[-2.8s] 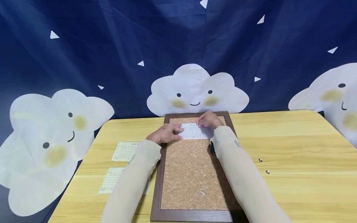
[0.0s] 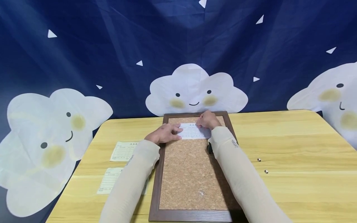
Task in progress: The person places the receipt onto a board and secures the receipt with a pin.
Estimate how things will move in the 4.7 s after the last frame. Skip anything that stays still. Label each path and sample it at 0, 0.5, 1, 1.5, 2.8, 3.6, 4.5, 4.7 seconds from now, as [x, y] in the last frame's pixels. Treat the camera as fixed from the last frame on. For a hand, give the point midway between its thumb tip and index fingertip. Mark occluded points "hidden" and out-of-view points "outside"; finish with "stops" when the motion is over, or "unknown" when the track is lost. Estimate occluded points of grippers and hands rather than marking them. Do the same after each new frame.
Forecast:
right hand: [199, 125] [200, 125] [198, 125] [198, 124] [201, 121] [215, 127] [237, 135] [240, 137]

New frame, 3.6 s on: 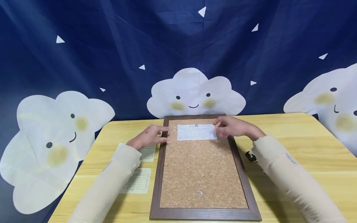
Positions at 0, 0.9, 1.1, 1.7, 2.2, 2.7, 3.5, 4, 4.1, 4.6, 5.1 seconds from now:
pale yellow receipt: [134, 152] [134, 152] [134, 152] [134, 152] [134, 152] [134, 152] [135, 152] [136, 152] [137, 152] [137, 147] [138, 138]
left hand: [168, 134] [156, 136] [153, 137] [142, 142] [132, 144] [125, 146] [119, 152] [120, 152] [120, 151] [120, 144] [119, 136]
right hand: [214, 129] [235, 136] [238, 137] [242, 150] [242, 161] [240, 165] stops

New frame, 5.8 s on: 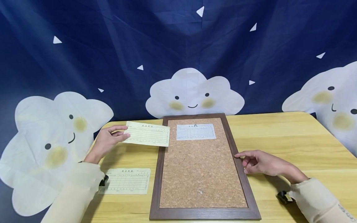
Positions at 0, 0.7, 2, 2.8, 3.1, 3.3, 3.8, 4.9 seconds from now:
pale yellow receipt: [147, 134] [154, 135] [167, 137] [177, 137] [181, 138] [183, 138] [188, 140] [198, 148]
left hand: [127, 132] [134, 133] [147, 135] [156, 134] [160, 135] [161, 135] [165, 139] [177, 147]
right hand: [239, 165] [234, 159] [211, 148] [204, 144] [204, 143] [204, 142] [210, 142] [217, 147]

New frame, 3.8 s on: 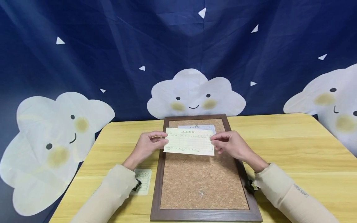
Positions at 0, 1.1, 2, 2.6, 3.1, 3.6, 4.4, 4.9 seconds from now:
pale yellow receipt: [189, 141] [199, 148] stops
left hand: [167, 139] [178, 147] stops
right hand: [211, 143] [218, 148] [216, 151] stops

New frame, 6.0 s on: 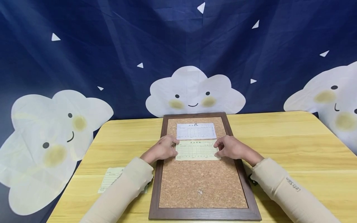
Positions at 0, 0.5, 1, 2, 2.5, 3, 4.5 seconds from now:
right hand: [214, 153] [215, 153] [216, 153] [221, 150] [231, 148] [239, 155] [254, 162]

